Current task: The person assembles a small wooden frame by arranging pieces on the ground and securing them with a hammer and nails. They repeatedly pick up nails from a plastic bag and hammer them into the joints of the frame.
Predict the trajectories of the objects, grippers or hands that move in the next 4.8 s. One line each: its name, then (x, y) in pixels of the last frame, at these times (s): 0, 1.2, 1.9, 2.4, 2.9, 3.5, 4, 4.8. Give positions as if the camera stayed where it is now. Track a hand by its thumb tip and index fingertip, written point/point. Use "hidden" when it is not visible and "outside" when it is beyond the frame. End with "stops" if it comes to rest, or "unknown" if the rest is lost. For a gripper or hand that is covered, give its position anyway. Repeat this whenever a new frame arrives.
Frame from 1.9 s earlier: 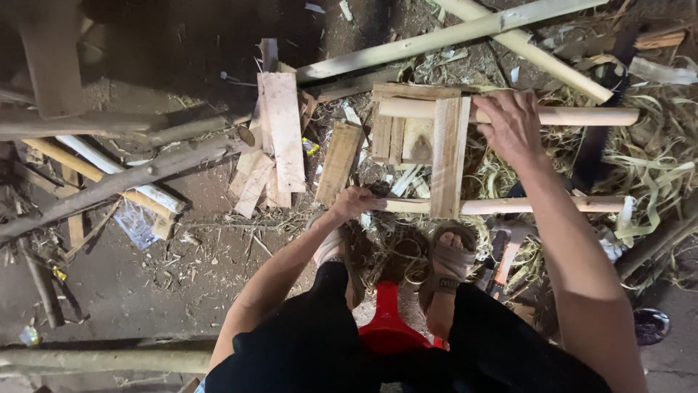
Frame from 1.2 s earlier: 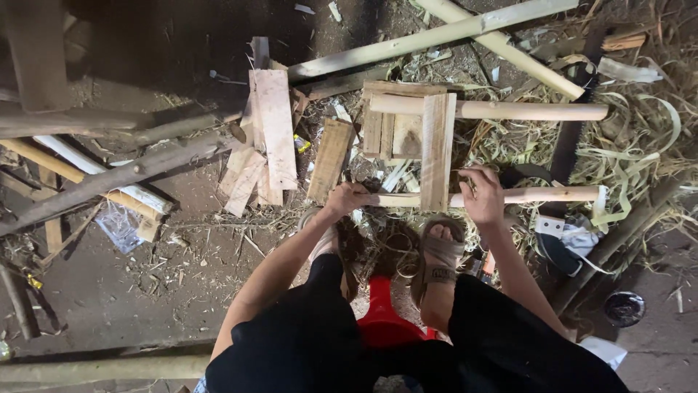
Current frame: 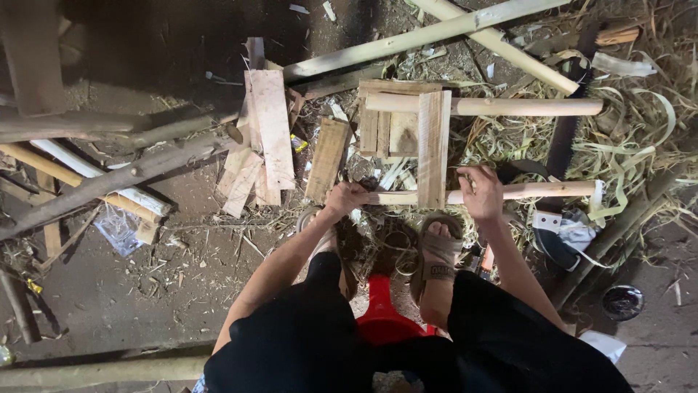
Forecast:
short pale wood strip: (383, 196) (384, 104) stops
left hand: (373, 199)/(368, 196) (372, 105)/(365, 103) (371, 101)/(366, 97) stops
right hand: (461, 181)/(458, 173) (474, 147)/(469, 139) (448, 129)/(454, 123) (445, 129)/(450, 126) (443, 129)/(449, 126) (463, 107)/(462, 106) (468, 102)/(469, 104) (469, 102)/(475, 101)

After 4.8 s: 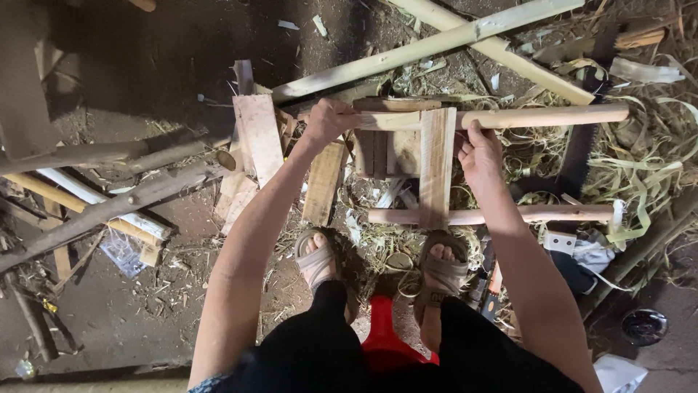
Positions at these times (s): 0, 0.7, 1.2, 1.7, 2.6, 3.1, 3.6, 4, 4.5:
thick peeled wooden pole: (491, 119) (493, 118) (493, 118) (493, 118) (497, 113) (495, 114) (500, 105) stops
right hand: (474, 120)/(481, 117) (560, 82)/(574, 62) (519, 98)/(560, 31) (511, 72)/(537, 44) (486, 122)/(472, 103) (469, 125)/(458, 110) (469, 116)/(453, 95) (469, 118)/(452, 93) (469, 120)/(460, 108)

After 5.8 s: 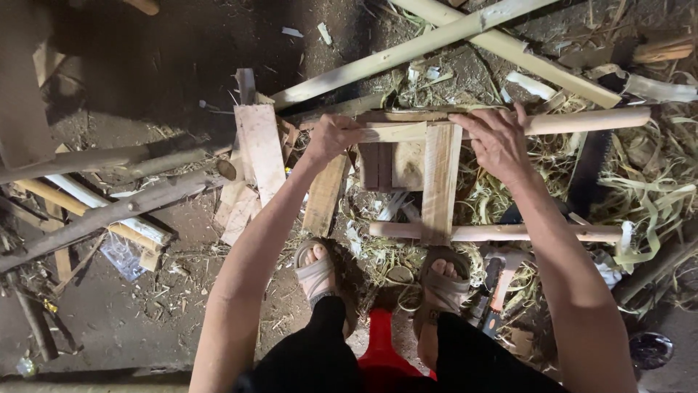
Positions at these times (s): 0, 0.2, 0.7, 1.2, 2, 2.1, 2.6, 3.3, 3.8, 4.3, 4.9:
thick peeled wooden pole: (502, 126) (505, 124) (507, 126) (527, 133) (503, 135) (505, 134) (507, 141) (521, 141) (517, 140) (504, 133) (502, 138)
short pale wood strip: (386, 133) (387, 132) (367, 117) (336, 124) stops
thin dark wood strip: (420, 115) (422, 115) (432, 115) (452, 118) (433, 123) (438, 121) (441, 125) (462, 128) (469, 125) (460, 121) (454, 123)
left hand: (367, 136)/(364, 131) (368, 136)/(364, 131) (356, 127)/(346, 120) (432, 136)/(431, 104) (422, 142)/(426, 130) (430, 141)/(423, 127) (433, 142)/(428, 129) (441, 146)/(431, 149) (443, 149)/(443, 137) (437, 141)/(430, 125) (436, 144)/(430, 131)
right hand: (476, 137)/(457, 114) (475, 137)/(455, 115) (476, 138)/(460, 120) (474, 146)/(461, 128) (486, 176)/(489, 153) (488, 206)/(484, 189) (516, 342)/(519, 335) outside/(684, 392) outside outside outside

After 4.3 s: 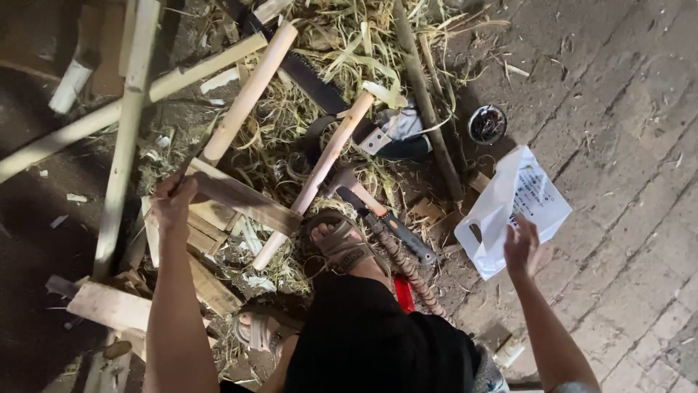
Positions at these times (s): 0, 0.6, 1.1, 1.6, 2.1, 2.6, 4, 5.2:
thick peeled wooden pole: (231, 124) (234, 128) (233, 129) (232, 126) (231, 132) (221, 130) (205, 145) (206, 146)
thin dark wood strip: (194, 152) (194, 156) (199, 154) (194, 151) (191, 163) (180, 167) hidden hidden
white plastic bag: (513, 211) (506, 212) (510, 210) (503, 211) (494, 218) (411, 234) stops
small metal nail: hidden hidden hidden hidden hidden (513, 230) (162, 194) (164, 196)
left hand: (195, 179)/(184, 174) (201, 180)/(189, 176) (200, 180)/(189, 177) (198, 178)/(188, 174) (195, 178)/(185, 174) (188, 183)/(179, 174) (184, 191)/(173, 189) (182, 192)/(173, 190)
right hand: (507, 225)/(513, 217) (506, 214)/(515, 200) (473, 224)/(476, 210) (487, 218)/(487, 213) (501, 222)/(500, 225) (513, 228)/(512, 230) (164, 194)/(158, 192) (149, 202)/(153, 204)

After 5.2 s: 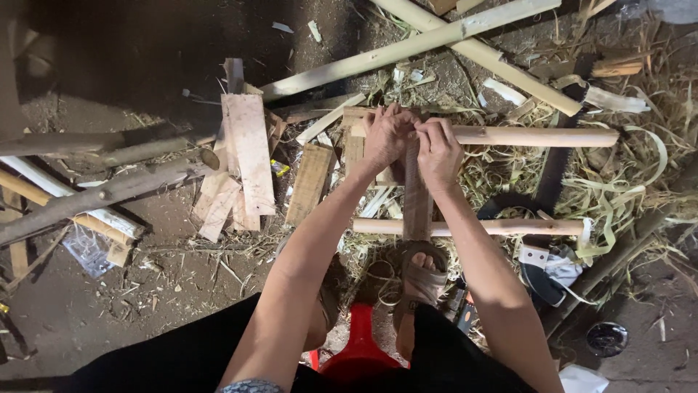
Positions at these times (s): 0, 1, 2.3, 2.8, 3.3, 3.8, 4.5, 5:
claw hammer with orange and black handle: (469, 303) (470, 295) (463, 187) (458, 181) (466, 187) (459, 180) (461, 193) (460, 178)
right hand: (416, 126)/(418, 130) (478, 300)/(490, 297) (456, 185)/(459, 175) (449, 178)/(450, 166) (453, 188)/(455, 173) (450, 178)/(449, 166) (454, 198)/(456, 192) (452, 181)/(450, 172)

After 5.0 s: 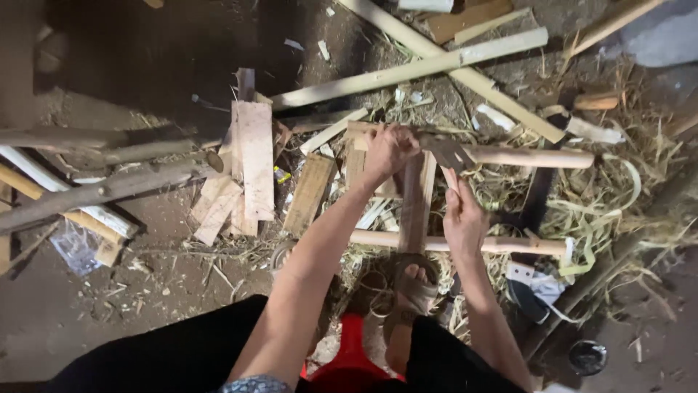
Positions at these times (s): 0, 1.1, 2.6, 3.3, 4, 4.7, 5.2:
claw hammer with orange and black handle: (456, 192) (461, 208) (457, 203) (469, 197) (463, 193) (480, 205) (464, 201)
left hand: (418, 152)/(409, 143) (422, 157)/(416, 148) (394, 158)/(401, 141) (396, 157)/(403, 139) (396, 159)/(401, 141) (395, 156)/(399, 140) (423, 155)/(416, 144)
right hand: (451, 192)/(449, 183) (457, 206)/(452, 206) (453, 204)/(458, 195) (464, 194)/(461, 189) (461, 196)/(462, 185) (475, 203)/(474, 192) (460, 207)/(459, 201)

